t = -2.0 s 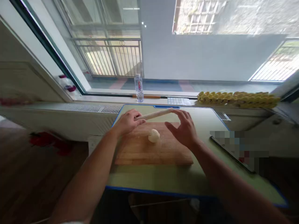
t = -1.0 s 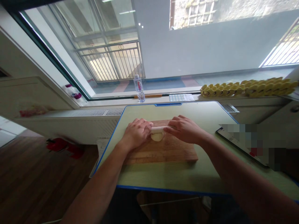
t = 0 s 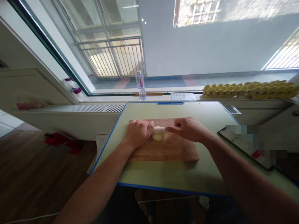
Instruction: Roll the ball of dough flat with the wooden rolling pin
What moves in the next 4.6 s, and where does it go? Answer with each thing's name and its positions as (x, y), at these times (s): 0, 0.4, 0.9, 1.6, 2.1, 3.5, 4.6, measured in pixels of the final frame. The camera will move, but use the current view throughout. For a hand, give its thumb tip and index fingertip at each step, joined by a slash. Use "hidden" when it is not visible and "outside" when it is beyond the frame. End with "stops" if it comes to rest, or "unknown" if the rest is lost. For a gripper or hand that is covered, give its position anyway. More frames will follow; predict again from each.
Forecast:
wooden rolling pin: (160, 129) (161, 129) (160, 130) (160, 129) (161, 131) (165, 137) (165, 131)
left hand: (153, 122)/(149, 131) (152, 122)/(149, 130) (153, 125)/(155, 122) (150, 121)/(151, 119) (147, 122)/(148, 119) (153, 127)/(155, 128) (155, 122)/(154, 128)
right hand: (166, 127)/(179, 132) (171, 132)/(178, 131) (169, 126)/(170, 126) (172, 134)/(168, 128) (174, 134)/(169, 129) (179, 140)/(173, 131) (182, 133)/(174, 127)

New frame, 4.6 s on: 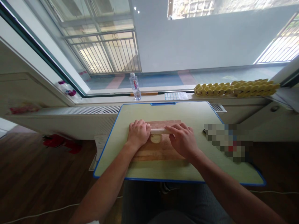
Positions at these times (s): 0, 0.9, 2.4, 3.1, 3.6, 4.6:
wooden rolling pin: (158, 131) (158, 135) (159, 132) (157, 133) (156, 134) (158, 140)
left hand: (149, 124)/(148, 129) (148, 127)/(147, 131) (150, 124)/(148, 128) (149, 126)/(147, 131) (148, 127)/(146, 131) (150, 132)/(148, 136)
right hand: (172, 133)/(165, 128) (172, 137)/(165, 132) (171, 135)/(167, 129) (166, 134)/(166, 132) (165, 136)/(165, 132) (168, 140)/(169, 139)

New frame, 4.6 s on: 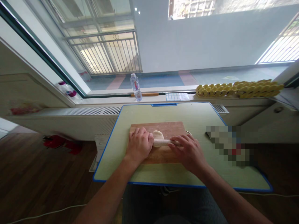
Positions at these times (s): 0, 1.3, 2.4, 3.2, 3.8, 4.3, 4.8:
wooden rolling pin: (160, 143) (158, 130) (159, 134) (160, 137) (161, 141) (161, 138) (163, 135)
left hand: (151, 134)/(149, 139) (150, 124)/(148, 128) (150, 127)/(148, 132) (151, 129)/(149, 134) (152, 138)/(153, 132) (153, 136)/(153, 129) (154, 125)/(154, 121)
right hand: (170, 143)/(171, 142) (167, 131)/(169, 131) (168, 135)/(170, 134) (169, 138)/(171, 137) (168, 146)/(169, 137) (169, 141)/(170, 132) (170, 140)/(172, 132)

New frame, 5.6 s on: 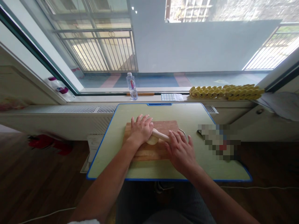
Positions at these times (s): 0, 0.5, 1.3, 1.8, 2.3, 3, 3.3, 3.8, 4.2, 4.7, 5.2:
wooden rolling pin: (159, 134) (155, 140) (156, 143) (161, 134) (167, 129) (168, 131) (163, 134) (161, 135) (162, 138) (161, 133) (159, 131)
left hand: (152, 123)/(153, 119) (146, 135)/(145, 125) (147, 145)/(145, 132) (155, 123)/(155, 119) (159, 141)/(150, 134) (155, 144)/(157, 140) (148, 138)/(149, 138) (155, 126)/(156, 121) (155, 130)/(155, 124) (153, 126)/(152, 121) (153, 122)/(153, 118)
right hand: (167, 142)/(168, 132) (163, 149)/(165, 136) (166, 151)/(167, 137) (167, 140)/(167, 134) (174, 139)/(173, 135) (177, 142)/(176, 139) (173, 140)/(171, 136) (170, 132)/(171, 127) (174, 136)/(175, 127) (171, 130)/(172, 123) (167, 125)/(169, 120)

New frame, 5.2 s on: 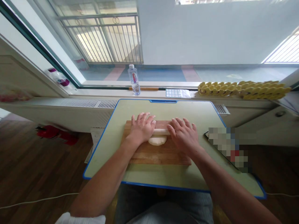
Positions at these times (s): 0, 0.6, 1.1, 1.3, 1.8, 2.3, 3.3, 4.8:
wooden rolling pin: (161, 132) (165, 138) (165, 143) (163, 137) (164, 136) (165, 136) (167, 138) (166, 147)
left hand: (154, 122)/(155, 117) (156, 131)/(156, 123) (156, 137)/(156, 128) (156, 129)/(157, 121) (159, 122)/(158, 115) (160, 122)/(159, 117) (161, 123)/(160, 117) (162, 133)/(163, 126)
right hand: (169, 126)/(172, 120) (173, 141)/(175, 128) (174, 148)/(176, 134) (171, 136)/(172, 129) (171, 126)/(173, 119) (172, 128)/(177, 120) (175, 128)/(177, 121) (177, 147)/(176, 138)

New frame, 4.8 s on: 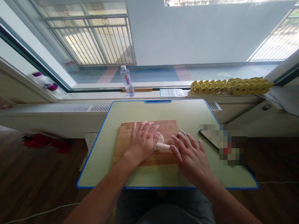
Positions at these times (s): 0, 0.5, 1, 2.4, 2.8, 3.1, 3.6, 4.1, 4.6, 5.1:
wooden rolling pin: (163, 147) (165, 141) (166, 141) (167, 136) (168, 147) (164, 137) (165, 139) (164, 137) (162, 133) (160, 132)
left hand: (158, 133)/(159, 126) (163, 122)/(162, 117) (165, 123)/(164, 117) (165, 120)/(164, 116) (164, 140)/(161, 132) (159, 128)/(156, 121) (160, 134)/(158, 126) (159, 131)/(157, 125) (157, 125)/(156, 119) (157, 122)/(155, 117)
right hand: (174, 147)/(172, 138) (175, 139)/(174, 130) (175, 139)/(176, 130) (176, 128)/(181, 120) (177, 145)/(177, 134) (171, 127)/(171, 119) (172, 131)/(172, 124) (172, 129)/(171, 121) (169, 123)/(170, 115) (168, 120)/(169, 114)

